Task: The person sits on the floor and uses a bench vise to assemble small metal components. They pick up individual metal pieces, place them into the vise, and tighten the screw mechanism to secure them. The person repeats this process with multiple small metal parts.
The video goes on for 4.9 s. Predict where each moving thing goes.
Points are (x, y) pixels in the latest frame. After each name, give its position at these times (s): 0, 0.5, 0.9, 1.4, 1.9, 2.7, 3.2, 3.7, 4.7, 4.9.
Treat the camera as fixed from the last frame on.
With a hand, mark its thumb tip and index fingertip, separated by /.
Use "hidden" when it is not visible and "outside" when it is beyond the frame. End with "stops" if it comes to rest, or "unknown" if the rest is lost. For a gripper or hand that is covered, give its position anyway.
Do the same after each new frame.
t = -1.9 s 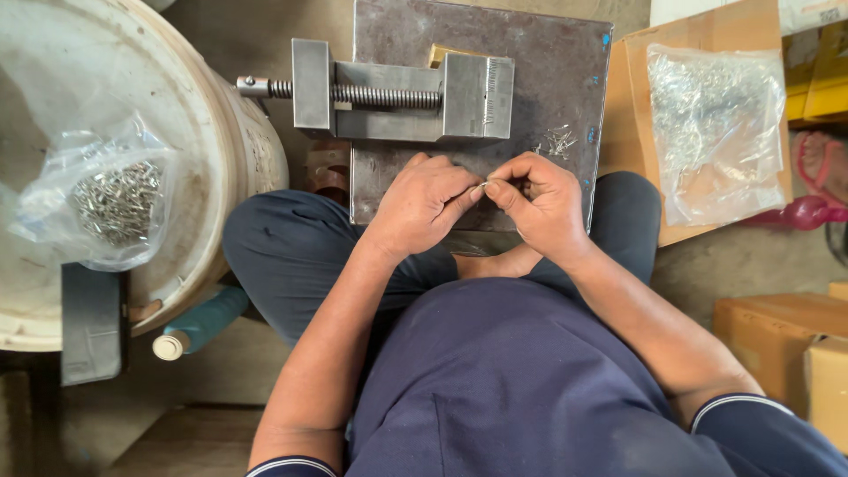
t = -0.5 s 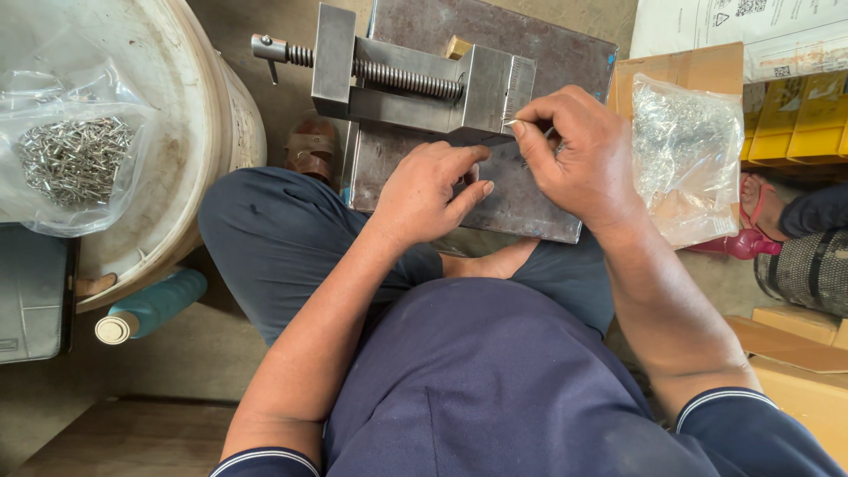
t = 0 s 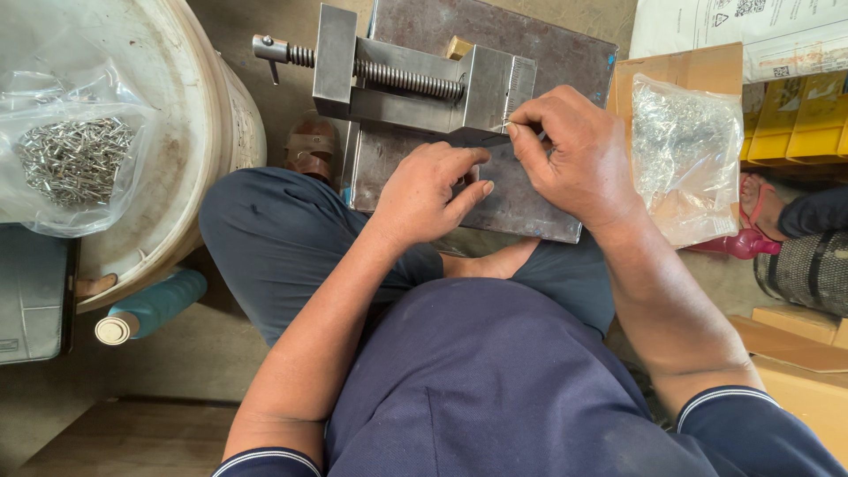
left hand: (488, 190)/(486, 161) (486, 189)/(484, 162) (487, 190)/(485, 159) (487, 189)/(484, 160) (485, 191)/(488, 142) (479, 180)/(473, 157) (264, 56)/(270, 41) (263, 45)/(290, 61) (269, 62)/(284, 75) (296, 116)/(271, 92)
right hand: (512, 125)/(517, 122) (515, 126)/(515, 117) (514, 133)/(519, 114) (508, 135)/(517, 120) (505, 135)/(513, 124) (508, 141)/(512, 130) (508, 150)/(516, 137) (505, 150)/(517, 137) (502, 164)/(520, 130) (499, 165)/(513, 130)

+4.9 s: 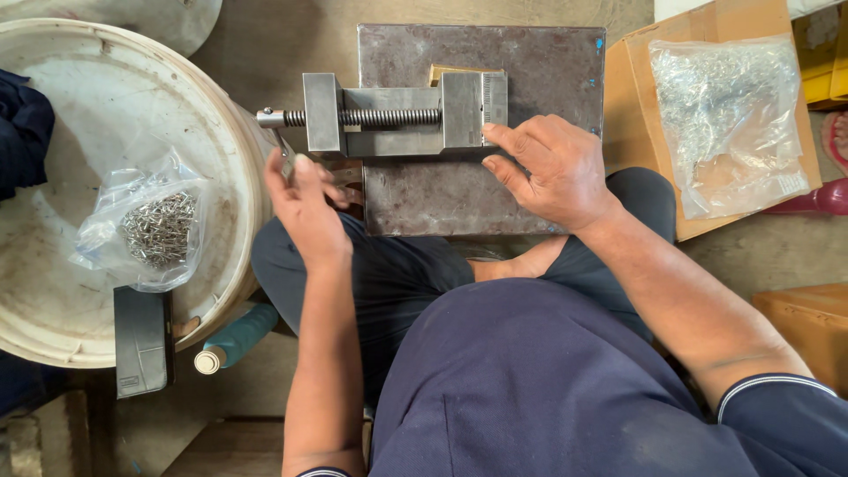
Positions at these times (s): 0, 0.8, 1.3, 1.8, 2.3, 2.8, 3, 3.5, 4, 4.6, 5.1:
left hand: (302, 161)/(282, 144) (387, 204)/(375, 198) (399, 195)/(384, 189) (402, 195)/(389, 193) (401, 194)/(387, 189) (400, 194)/(386, 189) (401, 194)/(387, 189) (404, 194)/(391, 191) (403, 194)/(390, 189) (410, 189)/(395, 182) (477, 190)/(470, 180)
right hand: (487, 166)/(489, 131) (485, 176)/(484, 151) (484, 176)/(487, 142) (475, 177)/(488, 110) (472, 163)/(485, 119) (479, 163)/(497, 105) (480, 165)/(494, 112) (481, 142)/(501, 105) (480, 141)/(499, 102) (562, 182)/(562, 167) (507, 191)/(510, 186)

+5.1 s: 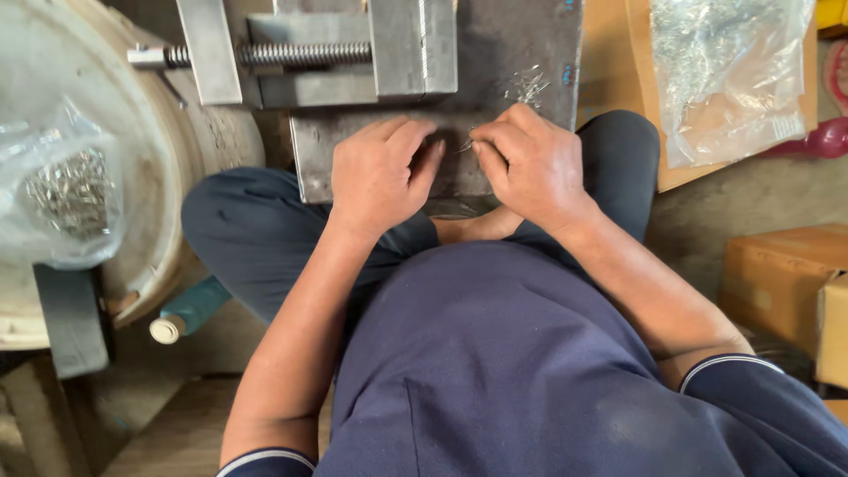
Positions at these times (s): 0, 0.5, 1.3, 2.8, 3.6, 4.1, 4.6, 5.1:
small metal pin: (466, 147) (478, 134) (474, 135) (449, 65) hidden hidden hidden hidden
small metal pin: hidden hidden hidden hidden hidden (492, 150) (490, 156) (464, 148)
left hand: (438, 142)/(429, 129) (447, 139)/(432, 121) (459, 158)/(447, 133) (455, 144)/(446, 102) (453, 143)/(445, 124) (449, 144)/(444, 124) (459, 162)/(459, 128) (461, 162)/(445, 160)
right hand: (476, 143)/(480, 136) (493, 139)/(491, 129) (478, 153)/(483, 148) (470, 73)/(468, 54) (489, 145)/(492, 136) (522, 146)/(520, 136) (499, 162)/(504, 160) (474, 150)/(477, 140)

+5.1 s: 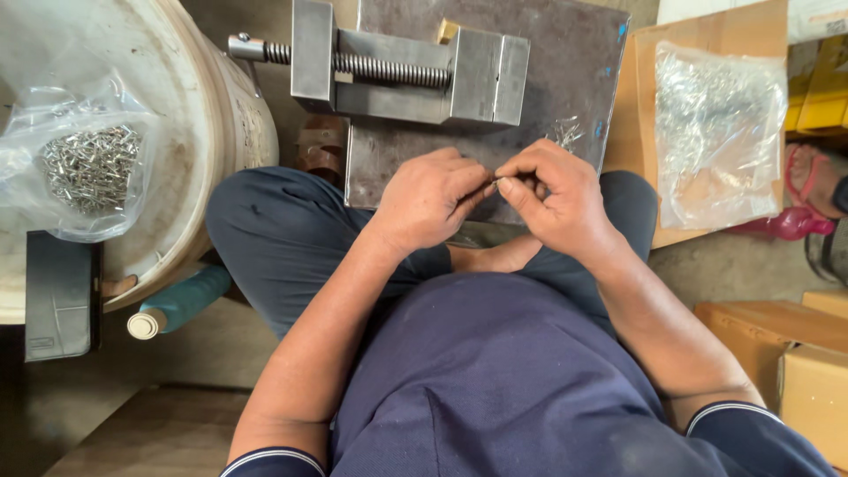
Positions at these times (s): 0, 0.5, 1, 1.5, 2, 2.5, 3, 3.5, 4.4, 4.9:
small metal pin: (494, 179) (506, 113) (487, 165) (506, 125) (503, 113) hidden hidden hidden hidden hidden
small metal pin: (514, 183) (514, 183) (514, 183) (514, 183) (514, 183) (514, 183) (509, 185) (496, 186) (504, 120) hidden
left hand: (491, 191)/(475, 188) (488, 184)/(485, 155) (486, 175)/(478, 173) (489, 185)/(482, 156) (489, 186)/(483, 161) (482, 180)/(478, 159) (483, 180)/(482, 159) (485, 194)/(492, 169) (490, 186)/(492, 132) (490, 185)/(488, 130)
right hand: (504, 182)/(507, 174) (516, 124)/(524, 123) (498, 160)/(498, 167) (522, 123)/(526, 120) (512, 117)/(514, 111) (547, 152)/(553, 148) (521, 185)/(521, 181) (504, 187)/(502, 187) (514, 119)/(516, 113) (543, 123)/(548, 118)

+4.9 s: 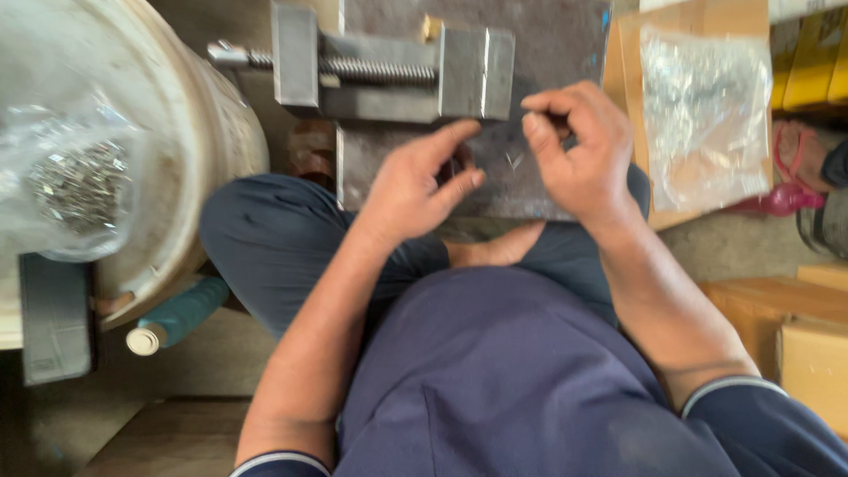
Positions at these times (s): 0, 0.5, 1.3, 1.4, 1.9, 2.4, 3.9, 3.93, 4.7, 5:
small metal pin: (518, 159) (514, 165) (513, 172) (508, 170) (479, 174) (493, 121) hidden hidden hidden hidden
small metal pin: (509, 159) (509, 159) (509, 159) (509, 159) (509, 159) (509, 159) (509, 159) (509, 159) (482, 174) (486, 176)
left hand: (479, 176)/(475, 122) (475, 178)/(470, 151) (479, 180)/(475, 151) (481, 190)/(480, 155) (479, 187)/(457, 188) (480, 186)/(478, 131) (472, 180)/(469, 149) (472, 179)/(469, 149) (491, 192)/(481, 178) (484, 186)/(477, 180)
right hand: (528, 112)/(534, 107) (516, 172)/(521, 161) (514, 175)/(521, 175) (510, 171)/(511, 171) (487, 171)/(490, 157) (503, 119)/(512, 114) (521, 166)/(524, 155) (518, 165)/(523, 154) (487, 172)/(493, 167) (490, 177)/(491, 173)

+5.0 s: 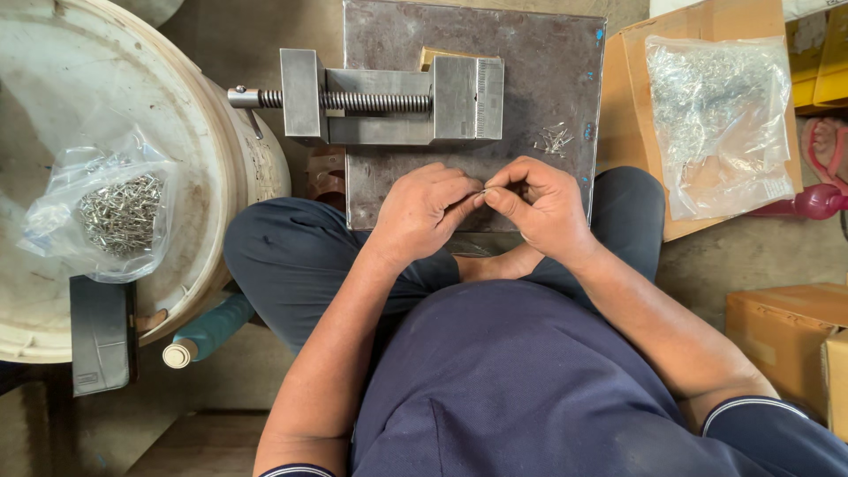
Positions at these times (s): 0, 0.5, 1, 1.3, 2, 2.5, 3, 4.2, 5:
small metal pin: (482, 192) (478, 138) (468, 139) (468, 135) hidden hidden hidden hidden hidden
left hand: (482, 201)/(476, 196) (475, 191)/(467, 153) (473, 195)/(470, 142) (473, 197)/(473, 141) (476, 194)/(470, 157) (477, 194)/(473, 150) (478, 194)/(473, 149) (222, 114)/(276, 131) (244, 82)/(239, 74)
right hand: (489, 192)/(491, 189) (487, 137)/(495, 132) (475, 140)/(477, 134) (477, 140)/(478, 128) (473, 139)/(490, 115) (475, 141)/(484, 138) (475, 139)/(486, 134) (485, 138)/(518, 109) (483, 145)/(515, 116)

